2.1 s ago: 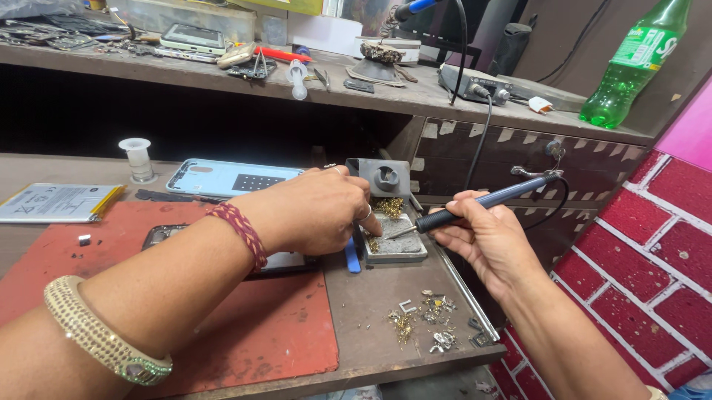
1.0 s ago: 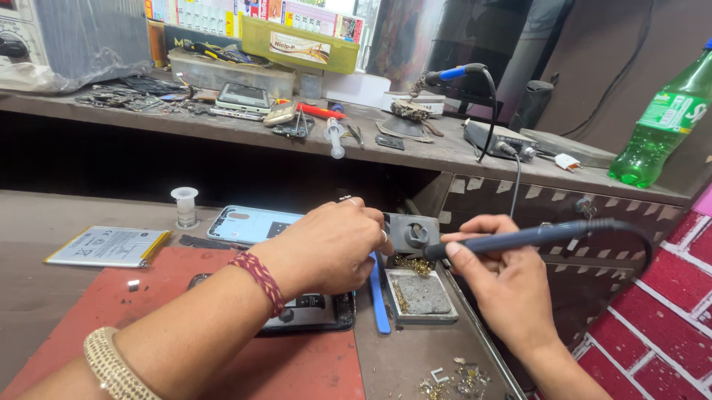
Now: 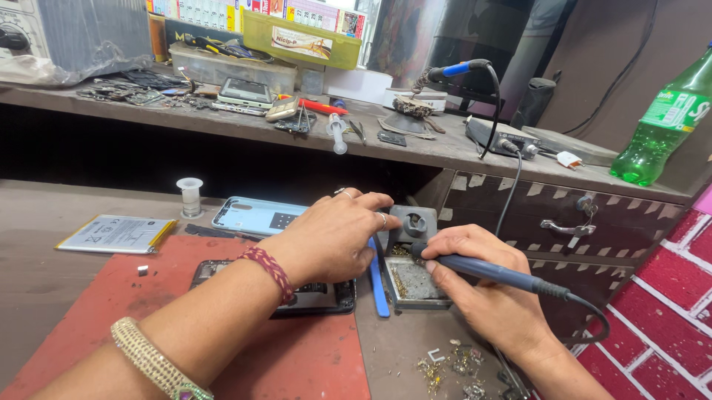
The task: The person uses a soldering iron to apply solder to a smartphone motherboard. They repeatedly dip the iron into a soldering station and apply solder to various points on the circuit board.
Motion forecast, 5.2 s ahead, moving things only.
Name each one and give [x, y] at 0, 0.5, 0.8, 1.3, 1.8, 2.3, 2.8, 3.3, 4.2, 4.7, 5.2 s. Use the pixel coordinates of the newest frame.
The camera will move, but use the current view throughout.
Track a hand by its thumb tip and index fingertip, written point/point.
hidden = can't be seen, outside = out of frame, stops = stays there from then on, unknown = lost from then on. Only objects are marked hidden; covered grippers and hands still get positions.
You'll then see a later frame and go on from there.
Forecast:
grey-blue soldering iron with black grip: [481, 268] [466, 261] [467, 258] [504, 239] [464, 274] [472, 247] [470, 191] [336, 159] [321, 168] [335, 174] [339, 178]
small white solder wire spool: [190, 198] [190, 198] [190, 198] [190, 198] [190, 198] [190, 198] [190, 198] [188, 196] [184, 194] [203, 191] [212, 197]
left hand: [362, 253]/[398, 225] [360, 247]/[395, 223] [360, 244]/[393, 220] [361, 247]/[394, 223] [357, 249]/[393, 222] [358, 250]/[392, 223] [312, 244]/[348, 220] [194, 219]/[201, 214] [184, 208]/[201, 173] [191, 197]/[228, 175] [199, 205]/[236, 185]
right hand: [430, 268]/[427, 256] [423, 265]/[421, 254] [423, 264]/[421, 252] [439, 253]/[437, 240] [425, 269]/[418, 257] [422, 257]/[423, 242] [415, 202]/[433, 171] [290, 164]/[301, 154] [276, 177]/[288, 168] [301, 175]/[308, 180] [314, 172]/[319, 182]

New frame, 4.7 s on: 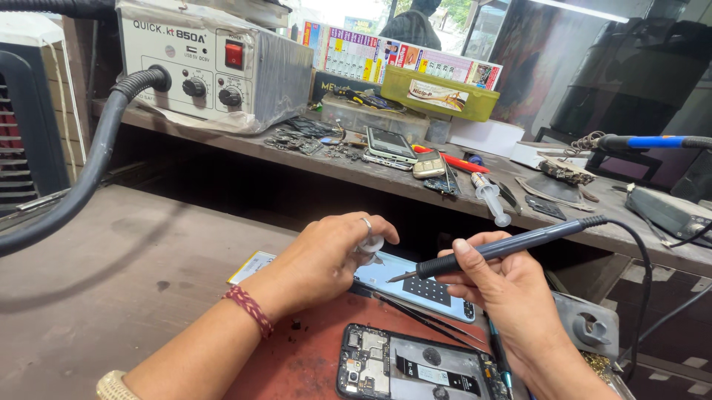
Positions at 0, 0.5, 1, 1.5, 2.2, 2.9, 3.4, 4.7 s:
grey-blue soldering iron with black grip: [497, 248] [497, 251] [495, 252] [495, 251] [495, 252] [495, 251] [489, 250] [467, 260]
small white solder wire spool: [366, 248] [375, 255] [379, 258] [379, 259] [380, 261] [370, 253] [332, 242] [327, 242]
left hand: [355, 252]/[392, 237] [362, 261]/[399, 248] [367, 265]/[404, 253] [366, 265]/[404, 253] [366, 267]/[402, 254] [361, 259]/[392, 246] [328, 256]/[347, 228] [354, 325]/[354, 324]
right hand: [461, 244]/[461, 247] [470, 240]/[469, 249] [470, 240]/[468, 250] [470, 240]/[468, 249] [469, 240]/[468, 248] [468, 240]/[466, 250] [458, 242]/[458, 249] [436, 261]/[439, 260]

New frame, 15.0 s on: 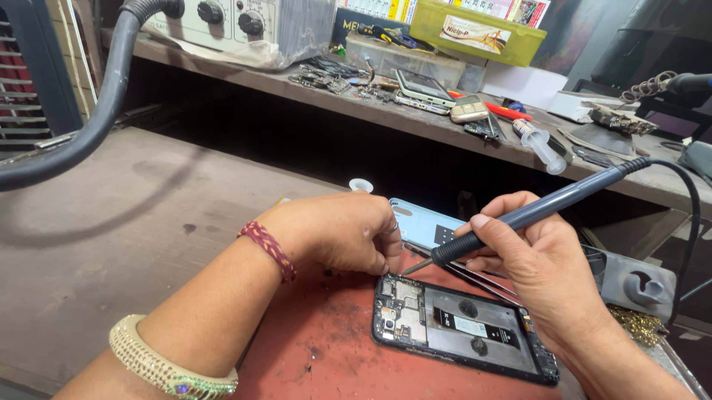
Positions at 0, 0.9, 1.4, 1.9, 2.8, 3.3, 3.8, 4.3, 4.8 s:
grey-blue soldering iron with black grip: [524, 216] [518, 217] [532, 208] [527, 212] [525, 213] [529, 214] [525, 213] [539, 211] [533, 213]
left hand: [374, 270]/[385, 275] [378, 269]/[386, 269] [374, 266]/[385, 260] [379, 270]/[382, 264] [390, 270]/[392, 268] stops
right hand: [480, 218]/[482, 218] [475, 219]/[477, 218] [485, 213]/[487, 211] [482, 217]/[484, 215] [482, 218]/[485, 216] [482, 222]/[486, 210] [478, 221]/[484, 210] [496, 217]/[496, 206] [487, 221]/[490, 210]

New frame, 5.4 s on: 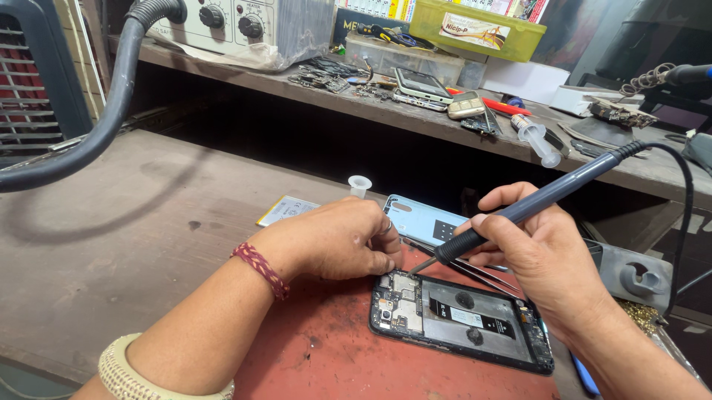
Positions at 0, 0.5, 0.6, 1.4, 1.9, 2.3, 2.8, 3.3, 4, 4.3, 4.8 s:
right hand: [482, 217]/[486, 206] [486, 217]/[489, 205] [485, 217]/[489, 205] [487, 217]/[490, 206] [486, 217]/[489, 207] [485, 218]/[488, 206] [487, 217]/[490, 206] [487, 217]/[490, 206] [476, 213]/[478, 205] [470, 218]/[471, 208] [469, 218]/[472, 207]

